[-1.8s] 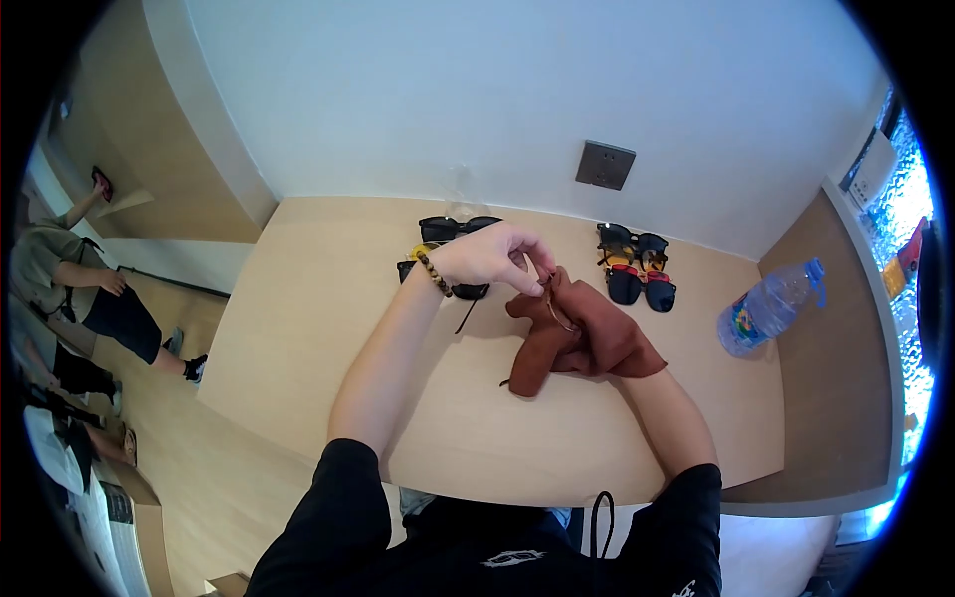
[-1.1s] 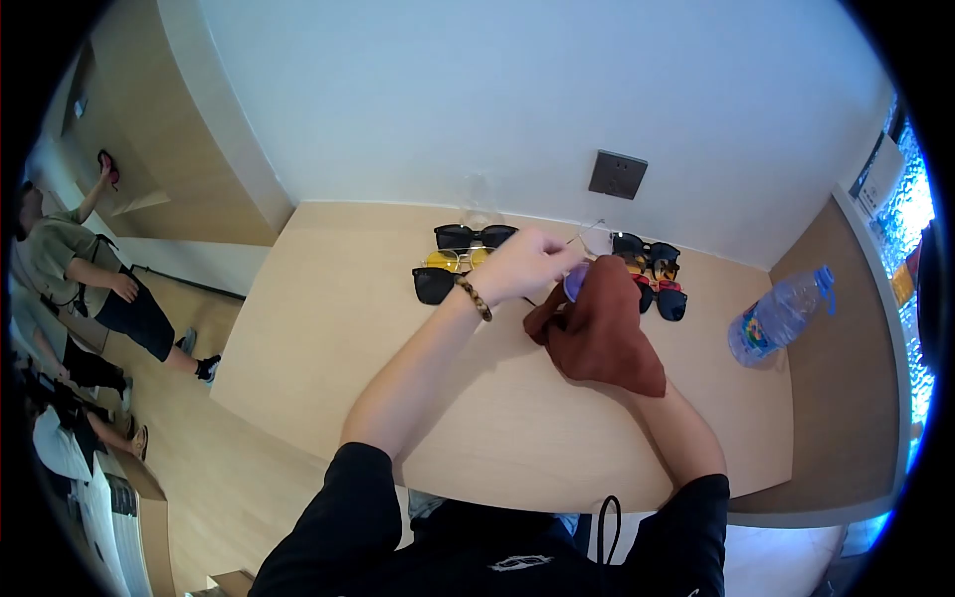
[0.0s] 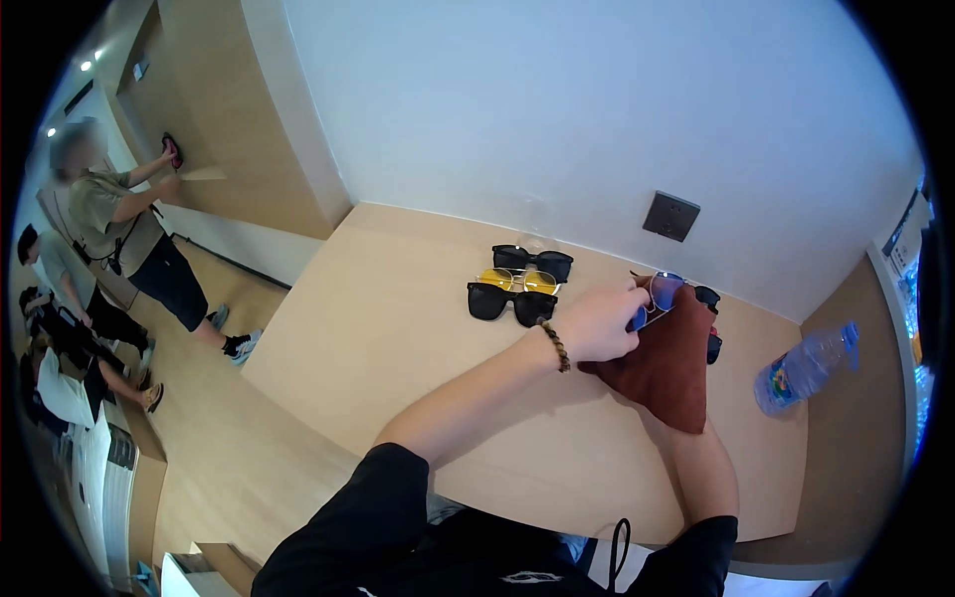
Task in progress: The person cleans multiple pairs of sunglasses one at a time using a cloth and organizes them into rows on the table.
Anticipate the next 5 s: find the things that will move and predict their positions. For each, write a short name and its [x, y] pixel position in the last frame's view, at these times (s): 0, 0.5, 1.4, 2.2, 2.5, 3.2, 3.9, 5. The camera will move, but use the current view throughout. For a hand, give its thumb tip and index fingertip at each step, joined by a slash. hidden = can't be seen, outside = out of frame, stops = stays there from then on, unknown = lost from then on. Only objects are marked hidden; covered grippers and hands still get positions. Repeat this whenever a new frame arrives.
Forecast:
brown cleaning cloth: [668, 358] [665, 341] [652, 333] [657, 336] [633, 345] [616, 359] [621, 354] [668, 327]
blue-lens wire-frame sunglasses: [652, 301] [649, 301] [641, 293] [629, 239] [602, 215] [614, 252] [544, 196] [644, 241]
left hand: [633, 332]/[641, 309] [629, 326]/[637, 299] [612, 305]/[630, 292] [599, 273]/[610, 255] [587, 215]/[599, 219] [626, 245]/[626, 244] [538, 192]/[543, 193] [628, 255]/[643, 254]
right hand: [618, 326]/[628, 300] [659, 285]/[645, 284] [685, 287]/[655, 285] [697, 283]/[679, 288] [671, 289]/[642, 291] [615, 336]/[606, 334] [634, 314]/[620, 311] [718, 288]/[703, 271]

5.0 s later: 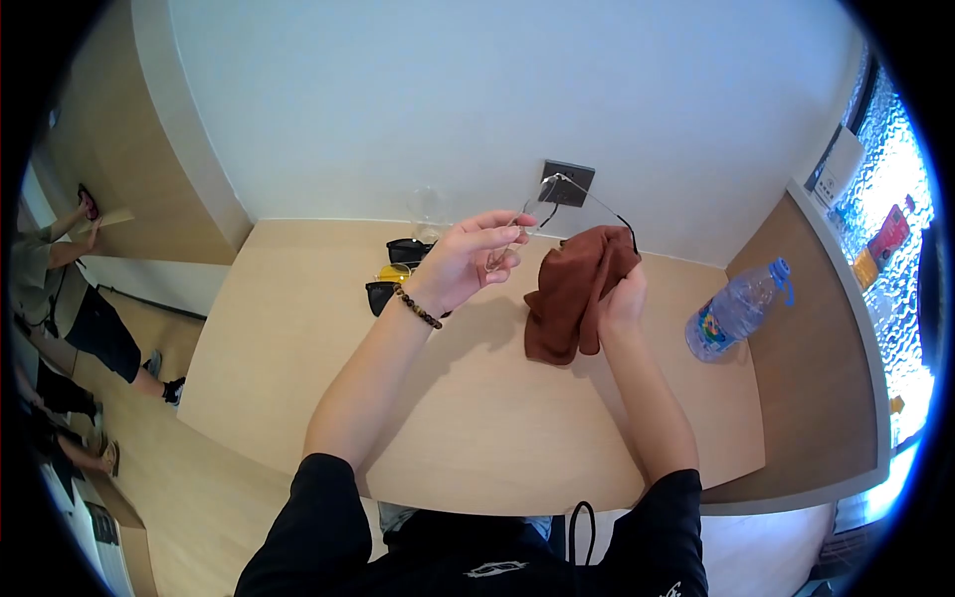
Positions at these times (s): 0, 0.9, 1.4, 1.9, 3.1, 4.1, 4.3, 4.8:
brown cleaning cloth: [575, 293] [555, 297] [560, 304] [560, 308] [534, 325] [529, 320] [527, 312] [543, 282]
blue-lens wire-frame sunglasses: [528, 210] [534, 258] [536, 267] [533, 277] [382, 324] [406, 311] [418, 307] [407, 308]
left hand: [511, 227]/[530, 224] [520, 242]/[539, 255] [530, 252]/[542, 265] [536, 270]/[542, 253] [384, 296]/[374, 301] [381, 297]/[368, 300] [424, 308]/[415, 297] [557, 289]/[549, 282]
right hand: [622, 245]/[603, 231] [567, 278]/[550, 260] [592, 265]/[562, 273] [599, 264]/[577, 276] [555, 284]/[539, 288] [554, 277]/[532, 275] [559, 268]/[526, 267] [562, 270]/[538, 260]

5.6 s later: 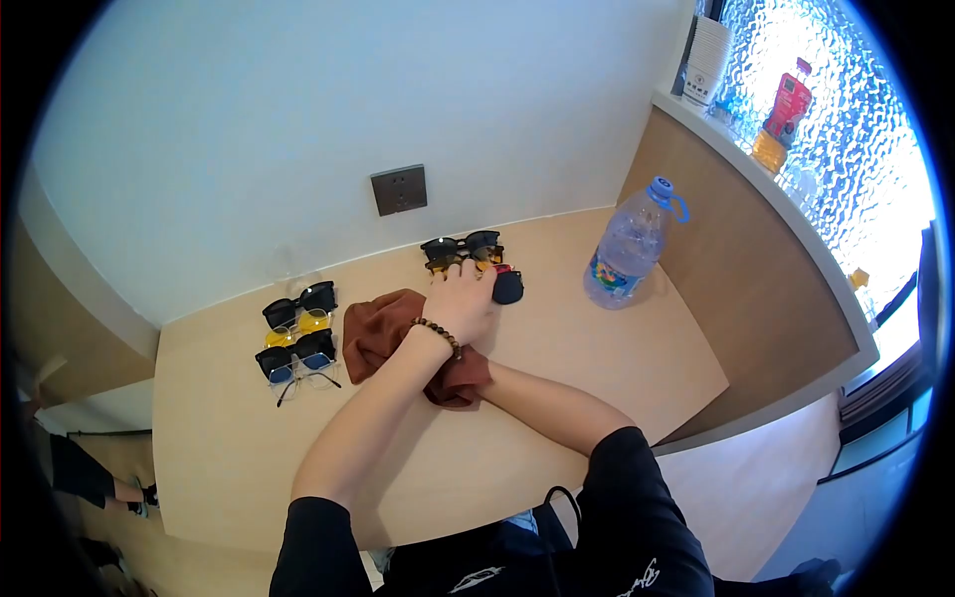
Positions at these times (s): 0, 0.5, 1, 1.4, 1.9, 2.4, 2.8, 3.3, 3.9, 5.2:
brown cleaning cloth: [395, 340] [395, 339] [424, 351] [431, 351] [436, 324] [439, 323] [436, 292] [419, 293] [399, 328] [402, 353]
black sunglasses with gold chain arms: [497, 288] [492, 292] [486, 262] [419, 243] [387, 299] [389, 293] [375, 284] [339, 260] [346, 277] [363, 276]
left hand: [487, 304]/[483, 284] [475, 309]/[474, 287] [483, 273]/[471, 271] [398, 236]/[422, 237] [367, 282]/[389, 288] [365, 283]/[387, 292] [353, 274]/[377, 282] [331, 265]/[348, 265] [334, 267]/[358, 266] [338, 275]/[357, 260]
right hand: [436, 336]/[435, 353] [457, 343]/[470, 363] [406, 346]/[408, 350] [378, 344]/[380, 323] [388, 336]/[395, 296] [391, 320]/[391, 311] [417, 258]/[418, 248] [399, 291]/[405, 283] [371, 329]/[384, 324] [385, 290]/[368, 302]

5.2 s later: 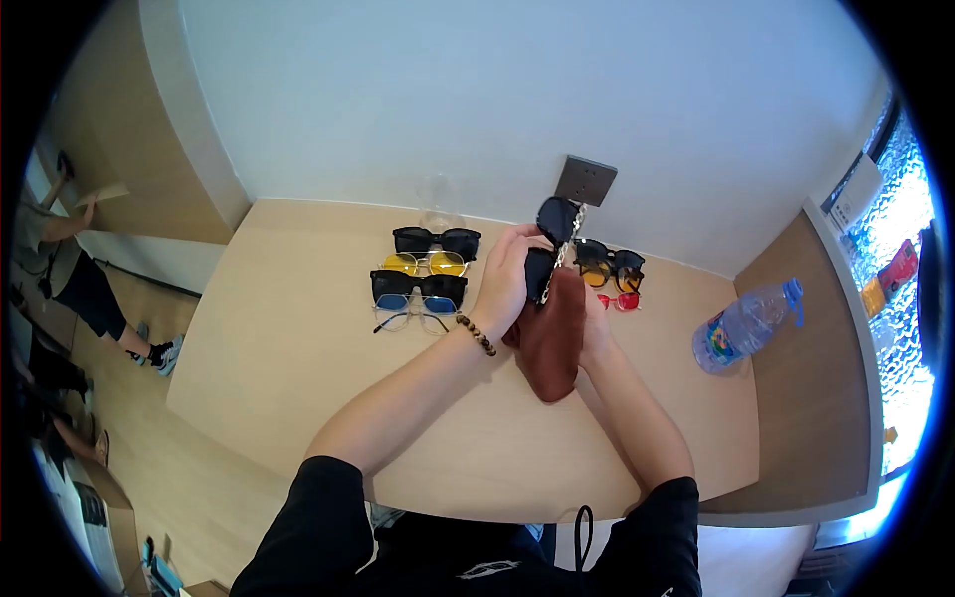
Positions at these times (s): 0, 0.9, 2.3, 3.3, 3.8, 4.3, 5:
black sunglasses with gold chain arms: [549, 248] [559, 256] [538, 258] [516, 266] [425, 343] [412, 338] [408, 350]
left hand: [520, 234]/[539, 228] [535, 247]/[555, 245] [503, 210]/[545, 225] [541, 288]/[532, 247] [454, 371]/[463, 323] [447, 357]/[460, 316] outside
right hand: [563, 270]/[537, 273] [544, 288]/[537, 275] [556, 269]/[544, 285] [572, 279]/[559, 283] stops

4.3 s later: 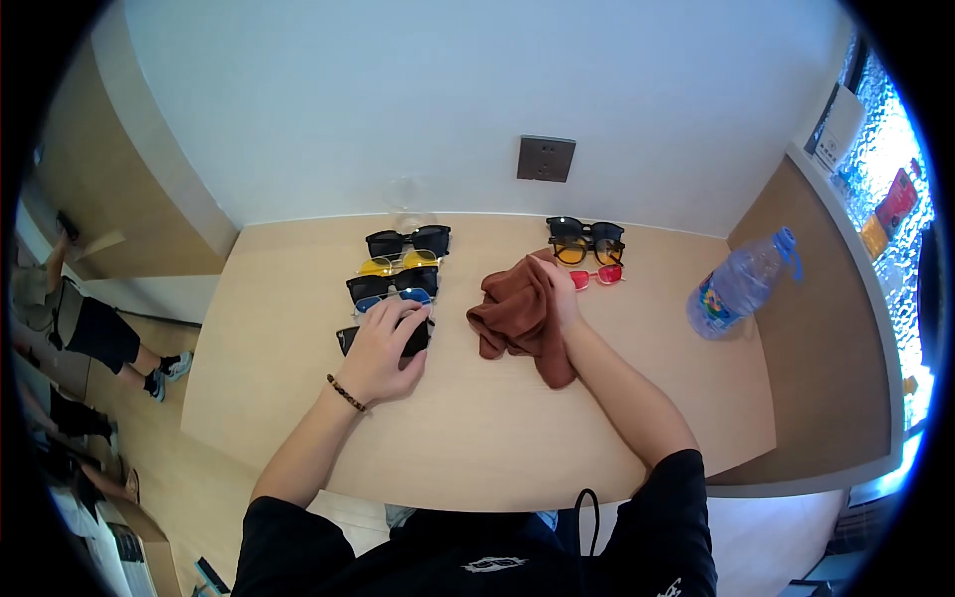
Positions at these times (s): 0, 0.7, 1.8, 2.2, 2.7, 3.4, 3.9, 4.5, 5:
brown cleaning cloth: [521, 316] [519, 316] [584, 253] [585, 260] [619, 282] [599, 294] [580, 302] [497, 328] [501, 332]
red-lens gold-frame sunglasses: [595, 276] [595, 276] [595, 276] [595, 276] [595, 276] [595, 276] [557, 288] [510, 302] [515, 307]
left hand: [422, 352]/[427, 311] outside unknown
right hand: [535, 256]/[528, 268] [536, 257]/[524, 269] [623, 206]/[606, 205] [540, 251]/[550, 257] [606, 253]/[611, 250] [589, 286]/[597, 288] [572, 263]/[570, 259] [508, 262]/[500, 298] [521, 268]/[489, 295]

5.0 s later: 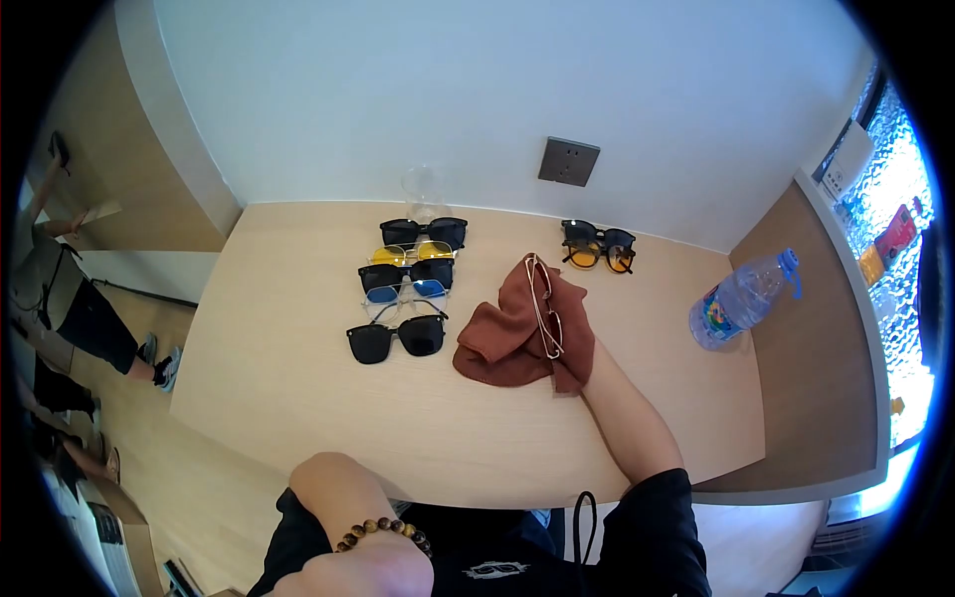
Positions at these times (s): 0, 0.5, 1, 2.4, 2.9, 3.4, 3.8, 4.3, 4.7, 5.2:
brown cleaning cloth: [524, 330] [552, 323] [548, 319] [543, 311] [551, 314] [548, 312] [547, 313] [548, 312] [548, 312] [584, 292]
red-lens gold-frame sunglasses: [546, 306] [543, 299] [533, 291] [532, 315] [551, 310] [549, 309] [548, 309] [551, 309] [549, 309] [568, 263]
left hand: outside [545, 304]/[525, 293] [530, 298]/[526, 293] [488, 244]/[493, 245] outside unknown
right hand: [547, 268]/[516, 292] [546, 260]/[525, 276] [534, 278]/[531, 278] [525, 305]/[543, 286] [593, 249]/[550, 260] [584, 253]/[561, 266] [586, 253]/[562, 266] [590, 251]/[555, 258] [588, 251]/[560, 265] [566, 261]/[580, 261]

